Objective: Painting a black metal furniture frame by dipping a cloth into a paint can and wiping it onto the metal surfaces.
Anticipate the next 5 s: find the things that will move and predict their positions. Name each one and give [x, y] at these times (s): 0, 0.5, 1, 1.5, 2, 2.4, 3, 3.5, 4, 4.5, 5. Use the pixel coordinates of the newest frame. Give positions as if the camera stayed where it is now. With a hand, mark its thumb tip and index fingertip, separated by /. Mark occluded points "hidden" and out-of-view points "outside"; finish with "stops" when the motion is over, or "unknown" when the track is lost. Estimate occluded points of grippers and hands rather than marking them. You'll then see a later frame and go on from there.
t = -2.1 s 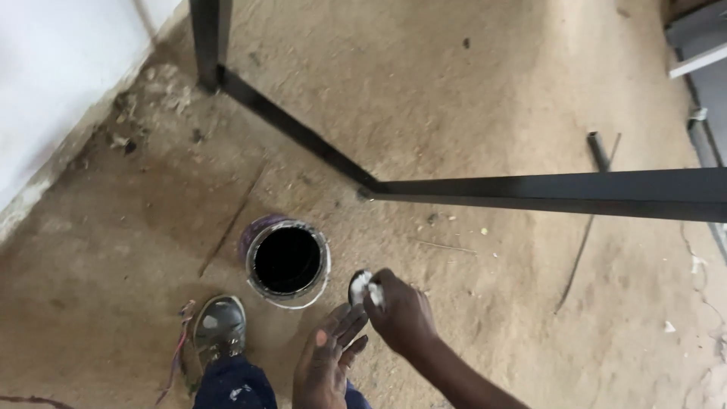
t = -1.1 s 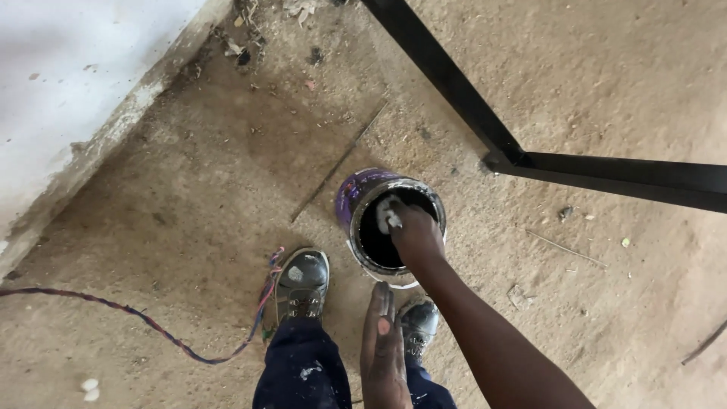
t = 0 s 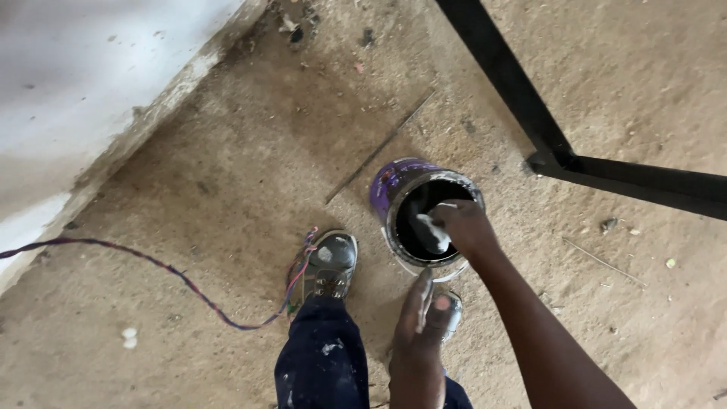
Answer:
white cloth pad stained with black paint: [431, 232] [433, 233] [424, 225] [426, 239] [422, 253] [439, 248] outside [570, 140] outside outside [594, 151]
left hand: [440, 296]/[425, 265] [445, 291]/[445, 265] [403, 276]/[422, 278] [396, 270]/[413, 272] [400, 270]/[413, 266] [407, 258]/[419, 252] [639, 196]/[624, 192] [591, 167]/[578, 167] outside [652, 170]/[626, 160] [583, 144]/[578, 141]
right hand: [435, 212]/[430, 224] [440, 212]/[432, 226] [435, 209]/[428, 223] [438, 221]/[434, 225] [432, 241]/[425, 238] [447, 226]/[447, 240] outside [583, 143]/[582, 148] outside outside [621, 154]/[608, 153]

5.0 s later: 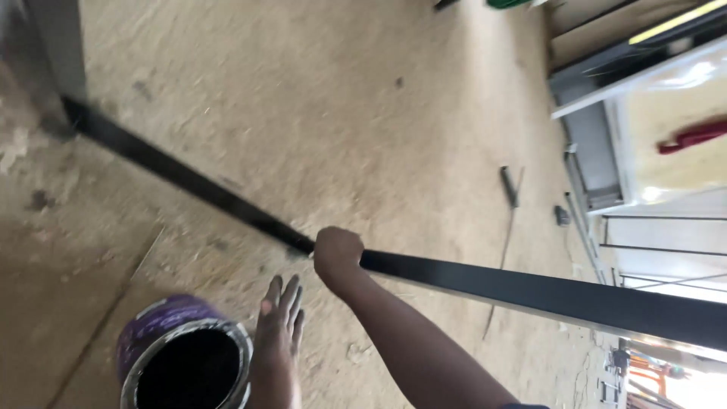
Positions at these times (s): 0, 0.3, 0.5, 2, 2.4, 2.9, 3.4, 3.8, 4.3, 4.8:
white cloth pad stained with black paint: [315, 252] [436, 284] [654, 336] hidden hidden hidden hidden hidden hidden hidden
left hand: [261, 302]/[277, 276] [393, 379]/[384, 311] outside/[556, 337] unknown
right hand: [331, 251]/[326, 250] [460, 290]/[456, 293] [711, 338]/[697, 340] unknown

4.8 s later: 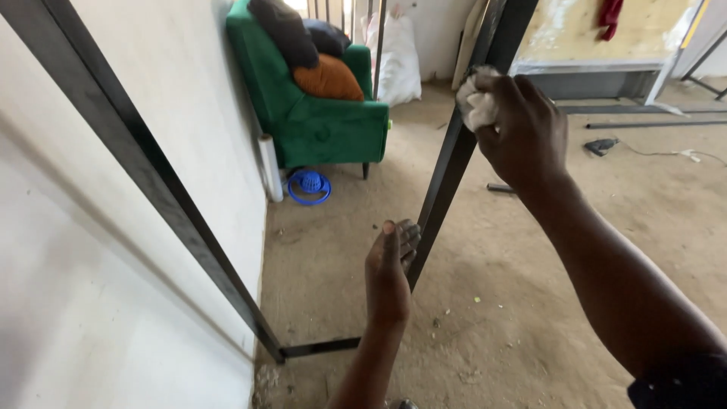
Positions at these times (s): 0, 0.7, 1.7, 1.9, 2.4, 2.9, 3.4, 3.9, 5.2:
white cloth pad stained with black paint: [477, 100] [401, 345] [392, 360] [383, 380] outside [359, 407] outside outside outside
left hand: [386, 227]/[412, 223] [304, 310]/[333, 299] [312, 380]/[334, 365] [334, 403]/[353, 387] outside outside outside outside outside
right hand: [474, 117]/[475, 94] [406, 342]/[398, 337] [394, 371]/[389, 359] [379, 366]/[377, 378] outside/[364, 401] [359, 407]/[360, 404] [356, 408]/outside [353, 407]/outside outside

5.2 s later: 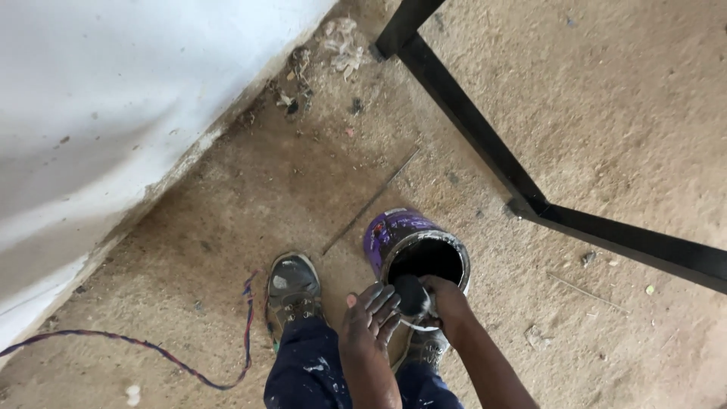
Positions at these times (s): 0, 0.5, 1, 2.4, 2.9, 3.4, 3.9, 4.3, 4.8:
white cloth pad stained with black paint: [413, 297] [425, 294] [423, 283] [502, 236] [386, 137] [377, 53] outside hidden outside
purple paint can: [417, 264] [417, 264] [417, 264] [456, 247] [434, 237] stops
left hand: [346, 299]/[378, 285] [343, 295]/[376, 281] [344, 294]/[379, 280] [432, 262]/[418, 257] [350, 139]/[367, 135] [287, 13]/[310, 13] outside outside unknown
right hand: [426, 279]/[415, 283] [437, 272]/[422, 279] [438, 274]/[427, 282] [509, 241]/[503, 231] [393, 146]/[383, 139] [378, 56]/[373, 40] outside unknown

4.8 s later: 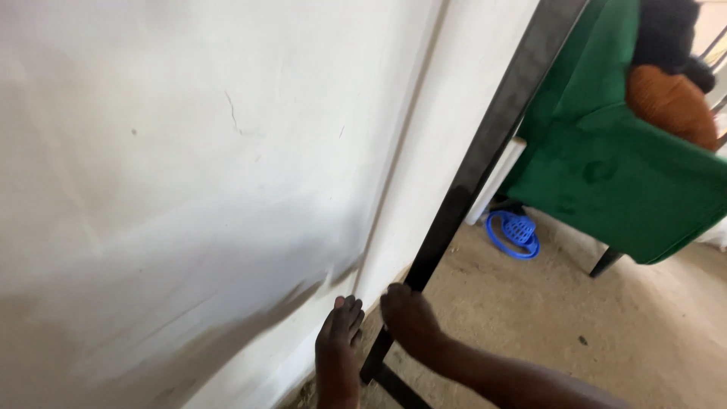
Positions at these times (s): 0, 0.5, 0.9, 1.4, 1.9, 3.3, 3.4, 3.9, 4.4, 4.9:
white cloth pad stained with black paint: [392, 290] [513, 54] [373, 335] hidden hidden [474, 171] [548, 27] [452, 131] outside hidden
left hand: [338, 303]/[355, 297] [343, 287]/[365, 276] [325, 297]/[343, 303] [334, 321]/[341, 326] [316, 388]/[328, 400] [452, 298]/[440, 264] [482, 263]/[462, 225] outside unknown
right hand: [400, 313]/[394, 306] [511, 77]/[523, 59] [386, 333]/[380, 328] [386, 264]/[395, 264] [347, 347]/[357, 347] [497, 167]/[496, 157] [568, 30]/[568, 36] [457, 130]/[469, 123] outside unknown

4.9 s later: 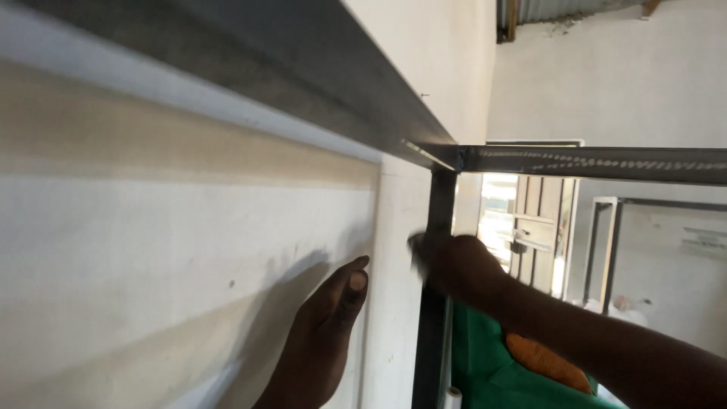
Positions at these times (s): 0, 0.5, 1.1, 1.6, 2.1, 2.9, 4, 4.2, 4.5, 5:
white cloth pad stained with black paint: [418, 252] [431, 197] [436, 287] [467, 164] [469, 174] [472, 167] [471, 168] [468, 175] [466, 158] outside
left hand: [359, 279]/[368, 259] [366, 217]/[370, 222] [392, 227]/[395, 256] [435, 200]/[415, 194] [416, 197]/[407, 185] [443, 222]/[463, 222] [431, 217]/[446, 212] [439, 219]/[456, 214] [445, 221]/[462, 218] [577, 259]/[571, 248]
right hand: [423, 241]/[427, 248] [443, 204]/[446, 210] [437, 293]/[433, 284] [468, 152]/[466, 152] [474, 161]/[468, 166] [486, 180]/[490, 164] [476, 168]/[474, 150] [473, 168]/[471, 157] [470, 172]/[469, 152] outside

